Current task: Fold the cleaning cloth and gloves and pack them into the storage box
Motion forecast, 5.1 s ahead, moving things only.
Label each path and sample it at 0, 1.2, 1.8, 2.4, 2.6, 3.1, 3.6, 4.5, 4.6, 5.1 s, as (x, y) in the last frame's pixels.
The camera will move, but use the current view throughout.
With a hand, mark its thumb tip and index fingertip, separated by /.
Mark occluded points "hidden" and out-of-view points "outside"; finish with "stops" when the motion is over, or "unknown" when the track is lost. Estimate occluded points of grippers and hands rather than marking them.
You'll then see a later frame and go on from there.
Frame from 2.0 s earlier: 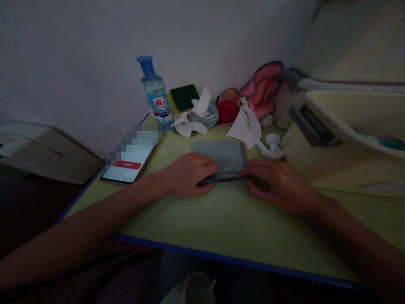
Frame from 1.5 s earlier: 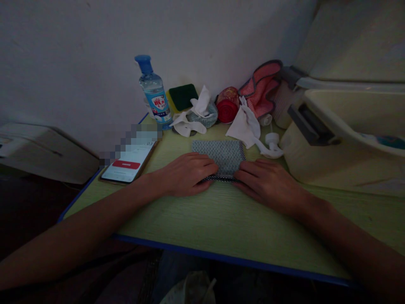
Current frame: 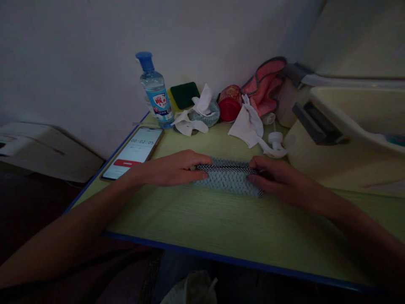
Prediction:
blue-grey woven cleaning cloth: (228, 177) (229, 177) (228, 176) (231, 170) (233, 158) (233, 158) (232, 166) (236, 168) (236, 167) (232, 167)
left hand: (209, 174)/(203, 178) (212, 162)/(211, 164) (211, 162)/(207, 157) (214, 156)/(207, 152) (212, 151)/(203, 150) (201, 151)/(213, 155) (201, 167)/(211, 178) (225, 168)/(230, 159) (222, 167)/(229, 158) (233, 188)/(232, 153)
right hand: (249, 176)/(255, 181) (250, 172)/(249, 174) (248, 172)/(246, 164) (253, 171)/(257, 167) (260, 162)/(265, 158) (260, 163)/(248, 165) (262, 180)/(251, 181) (250, 176)/(252, 169) (251, 175)/(252, 169) (230, 182)/(230, 150)

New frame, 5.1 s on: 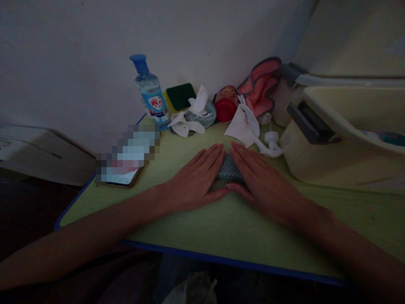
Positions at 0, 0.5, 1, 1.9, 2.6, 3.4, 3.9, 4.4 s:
blue-grey woven cleaning cloth: (228, 167) (227, 170) (223, 166) (227, 173) (234, 167) (236, 177) (239, 186) (222, 159)
left hand: (230, 189)/(228, 153) (230, 200)/(227, 158) (215, 159)/(219, 147) (222, 187)/(219, 147) (228, 188)/(230, 167) (233, 203)/(233, 187) (238, 203)/(227, 198) (227, 167)/(224, 153)
right hand: (226, 182)/(226, 150) (225, 192)/(225, 157) (236, 170)/(229, 155) (238, 169)/(238, 149) (244, 158)/(253, 133) (242, 160)/(248, 146) (239, 171)/(235, 158) (250, 148)/(247, 152)

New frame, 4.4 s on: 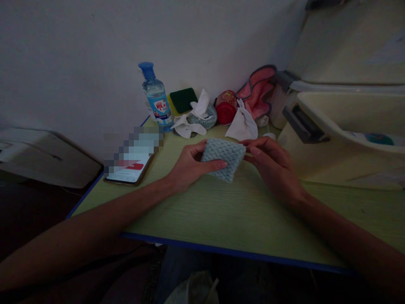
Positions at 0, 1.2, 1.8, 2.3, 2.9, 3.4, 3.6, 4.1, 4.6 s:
blue-grey woven cleaning cloth: (224, 158) (226, 152) (230, 159) (230, 158) (230, 160) (233, 168) (235, 163) (238, 163) (233, 153)
left hand: (229, 165)/(226, 153) (220, 143)/(223, 149) (229, 172)/(227, 159) (228, 161)/(226, 153) (225, 163)/(217, 151) (228, 165)/(223, 148) (226, 162)/(229, 156) (228, 161)/(221, 143) (223, 155)/(212, 141)
right hand: (249, 147)/(247, 151) (240, 160)/(237, 167) (234, 168)/(250, 158) (233, 164)/(247, 150) (231, 169)/(242, 149) (232, 163)/(230, 156) (235, 159)/(234, 152) (243, 152)/(239, 147) (231, 169)/(245, 143)

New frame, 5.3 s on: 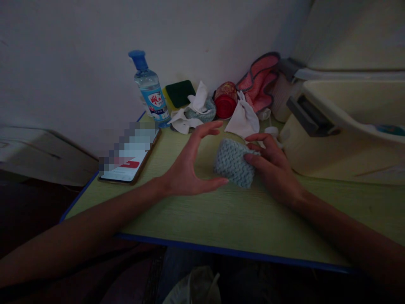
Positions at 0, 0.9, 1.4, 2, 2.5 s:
blue-grey woven cleaning cloth: (235, 163) (233, 178) (230, 175) (229, 169) (215, 128)
left hand: (229, 184)/(224, 127) (226, 189)/(242, 152) (225, 182)/(241, 147) (223, 183)/(235, 146) (227, 145)/(224, 96)
right hand: (243, 155)/(249, 141) (233, 161)/(238, 146) (237, 159)/(239, 150) unknown

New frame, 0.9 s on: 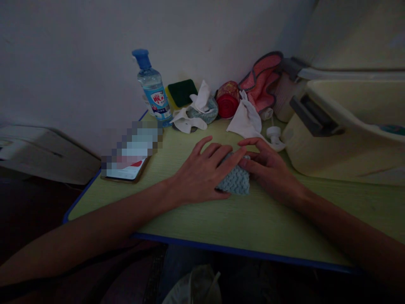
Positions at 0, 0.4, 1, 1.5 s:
blue-grey woven cleaning cloth: (235, 177) (233, 174) (231, 169) (218, 127)
left hand: (228, 188)/(244, 151) (227, 182)/(243, 146) (225, 182)/(237, 145) (230, 144)/(228, 96)

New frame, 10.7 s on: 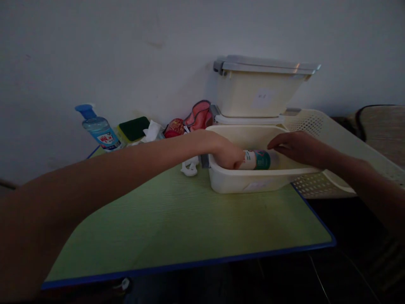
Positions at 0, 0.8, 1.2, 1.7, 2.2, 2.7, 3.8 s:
left hand: (236, 158)/(242, 165) (166, 171)/(171, 164) (166, 170)/(171, 168) (166, 164)/(171, 159) (162, 160)/(163, 149) (162, 159)/(159, 160) (143, 147)/(139, 149)
right hand: (275, 146)/(267, 150) (171, 189)/(165, 188) (172, 183)/(166, 185) stops

